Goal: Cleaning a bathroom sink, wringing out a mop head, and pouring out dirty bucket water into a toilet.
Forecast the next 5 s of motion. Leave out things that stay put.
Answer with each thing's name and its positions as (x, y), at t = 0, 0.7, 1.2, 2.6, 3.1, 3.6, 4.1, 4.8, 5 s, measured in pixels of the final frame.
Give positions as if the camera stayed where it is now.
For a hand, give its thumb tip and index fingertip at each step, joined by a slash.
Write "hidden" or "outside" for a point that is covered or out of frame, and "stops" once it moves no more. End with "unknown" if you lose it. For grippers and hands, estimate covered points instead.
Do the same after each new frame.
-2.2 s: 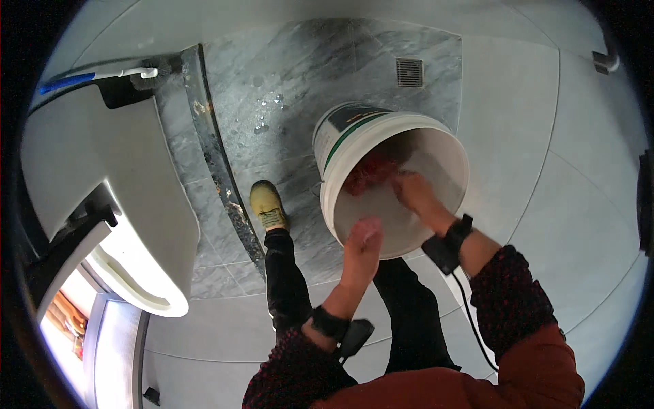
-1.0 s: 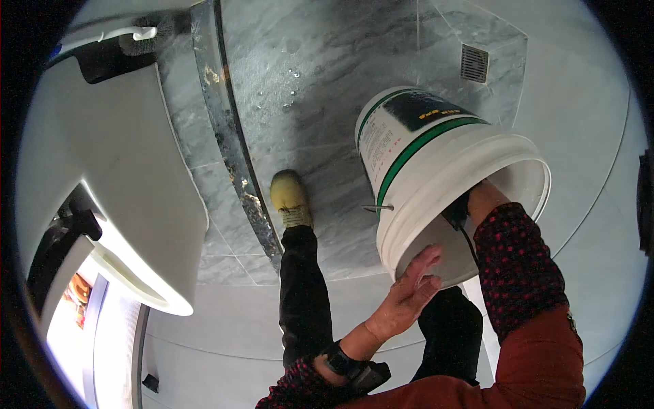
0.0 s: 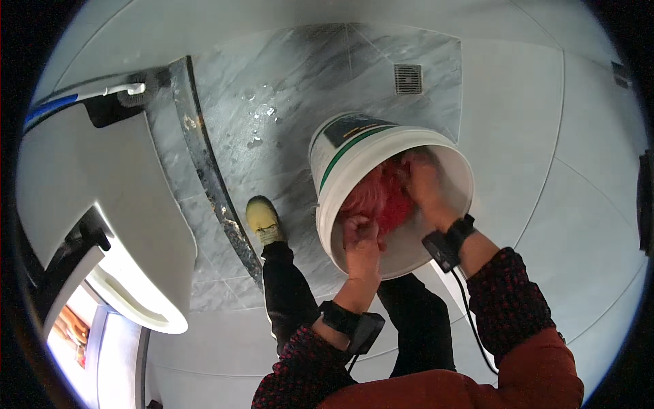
red and pink string mop head: (377, 198) (391, 217) (407, 239) (412, 272) (419, 278) (419, 278) (412, 245) (431, 288) (429, 293)
left hand: (375, 226)/(358, 214) (371, 244)/(364, 225) (399, 231)/(424, 220) (403, 273)/(408, 249) (410, 301)/(424, 272) (433, 279)/(426, 253) (418, 256)/(396, 221) (438, 302)/(436, 254) (415, 274)/(414, 242)
right hand: (399, 172)/(401, 164) (365, 171)/(368, 158) (407, 304)/(427, 289) (436, 307)/(431, 283) (483, 196)/(423, 188) (414, 270)/(434, 225) (424, 212)/(430, 203) (496, 219)/(444, 200) (518, 216)/(465, 200)

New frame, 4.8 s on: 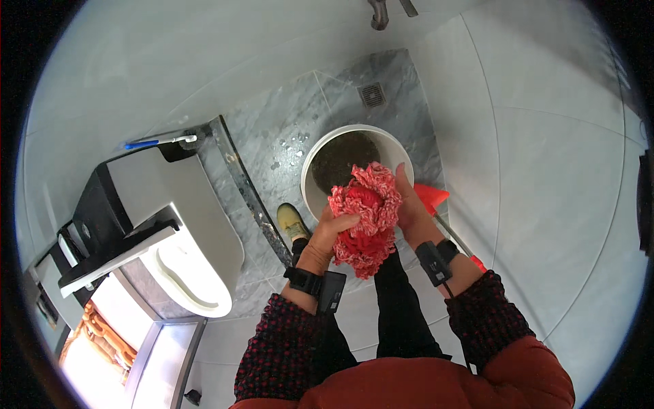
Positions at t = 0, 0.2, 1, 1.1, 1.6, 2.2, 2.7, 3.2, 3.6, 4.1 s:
red and pink string mop head: (365, 218) (359, 218) (360, 223) (359, 225) (362, 227) (354, 219) (350, 226) (345, 229) (354, 217) (410, 249)
left hand: (356, 217)/(360, 193) (341, 203)/(353, 192) (358, 199)/(366, 193) (359, 200)/(363, 196) (365, 203)/(365, 209) (366, 216)/(362, 203) (342, 223)/(362, 213) (349, 251)/(366, 208) (369, 257)/(371, 236) (406, 288)/(403, 251)
right hand: (406, 163)/(370, 163) (404, 151)/(362, 154) (361, 194)/(366, 191) (363, 188)/(367, 188) (359, 182)/(359, 181) (360, 202)/(371, 200) (351, 289)/(352, 284) (374, 278)/(371, 267) (381, 222)/(372, 215) (366, 263)/(352, 246)

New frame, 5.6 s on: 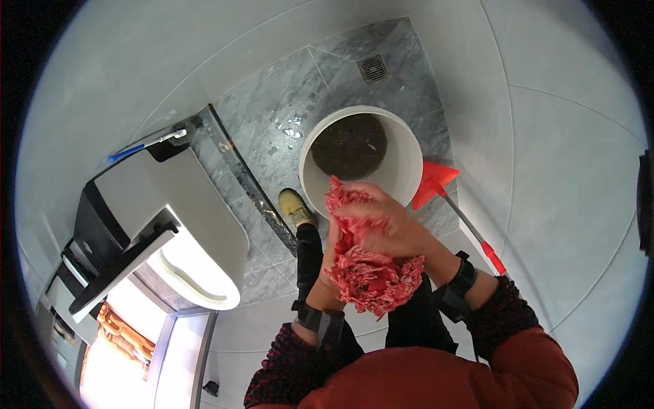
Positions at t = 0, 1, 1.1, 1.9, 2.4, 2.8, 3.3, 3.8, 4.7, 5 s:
red and pink string mop head: (369, 256) (363, 236) (364, 239) (357, 299) (364, 278) (351, 235) (360, 259) (354, 260) outside outside
left hand: (346, 221)/(368, 207) (346, 206)/(348, 201) (347, 209)/(352, 202) (338, 265)/(360, 255) (330, 227)/(353, 217) (330, 201)/(339, 201) (355, 235)/(354, 210) (311, 257)/(335, 234) outside outside
right hand: (367, 229)/(345, 197) (343, 185)/(354, 187) (342, 188)/(351, 185) (362, 285)/(334, 267) (341, 246)/(355, 232) (344, 190)/(349, 191) (348, 190)/(332, 186) (407, 208)/(358, 210) outside outside

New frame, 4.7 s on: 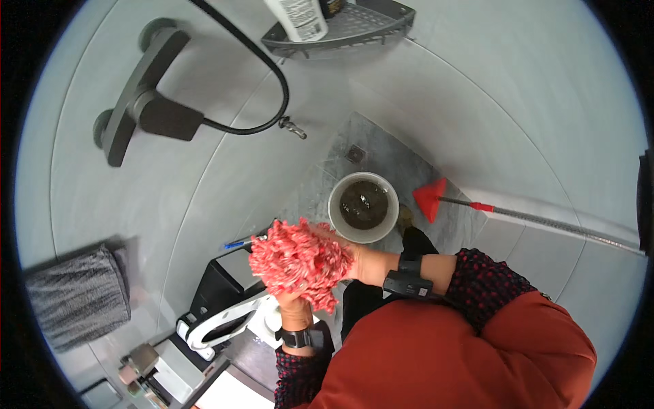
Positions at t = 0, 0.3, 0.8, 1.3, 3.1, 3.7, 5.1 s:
red and pink string mop head: (299, 263) (294, 279) (305, 261) (321, 238) (306, 268) (328, 276) (187, 229)
left hand: (302, 284)/(277, 249) (298, 300)/(284, 261) (256, 297)/(269, 253) (304, 253)/(331, 238) (293, 274)/(286, 274) (389, 317)/(385, 308) (195, 251)/(187, 253)
right hand: (321, 234)/(301, 236) (315, 249)/(297, 254) (315, 235)/(301, 240) (320, 257)/(305, 237) (301, 226)/(286, 232) (294, 251)/(298, 259) (203, 232)/(176, 230)

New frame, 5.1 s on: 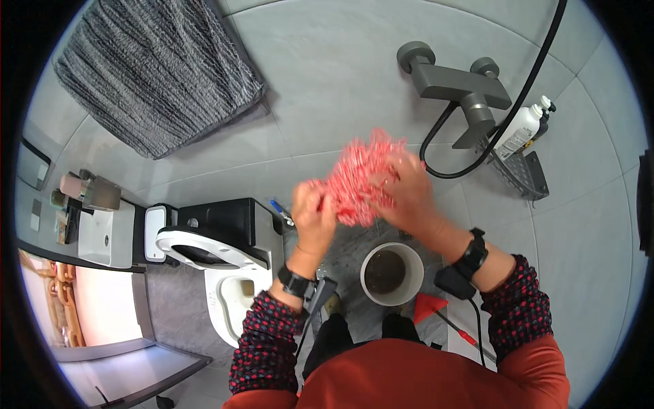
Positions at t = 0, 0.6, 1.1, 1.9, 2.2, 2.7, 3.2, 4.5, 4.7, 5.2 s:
red and pink string mop head: (361, 181) (360, 145) (375, 233) (351, 159) (355, 174) (357, 172) (360, 169) (357, 168) (360, 180) (365, 204)
left hand: (330, 196)/(326, 191) (341, 164)/(347, 154) (362, 237)/(364, 230) (338, 191)/(328, 181) (344, 189)/(340, 182) (351, 188)/(346, 186) (355, 184)/(354, 179) (348, 180)/(347, 177) (352, 189)/(352, 187) (358, 205)/(359, 205)
right hand: (374, 198)/(370, 175) (374, 155)/(367, 148) (382, 230)/(386, 220) (366, 173)/(359, 160) (367, 172)/(365, 164) (371, 168)/(367, 160) (368, 161)/(365, 156) (365, 147)/(367, 145) (365, 155)/(367, 153) (370, 175)/(376, 174)

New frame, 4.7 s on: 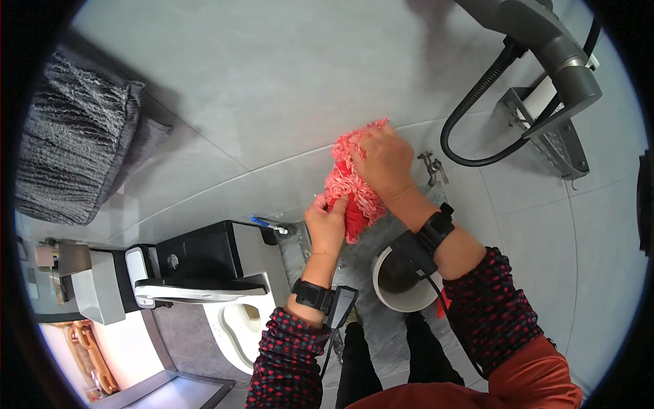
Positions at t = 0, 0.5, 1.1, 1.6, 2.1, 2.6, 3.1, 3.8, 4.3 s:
red and pink string mop head: (354, 182) (365, 207) (420, 333) (438, 336) (432, 350) (464, 354) (480, 366) (456, 401) outside
left hand: (345, 195)/(343, 192) (356, 211)/(357, 211) (420, 322)/(424, 317) (432, 324)/(442, 322) (446, 336)/(443, 331) (462, 328)/(451, 326) (447, 320)/(468, 293) (467, 386)/(465, 326) (361, 407)/(348, 343)
right hand: (355, 146)/(357, 142) (365, 167)/(373, 165) (401, 301)/(412, 292) (478, 272)/(441, 266) (449, 306)/(443, 310) (492, 335)/(475, 335) outside outside/(509, 397) outside

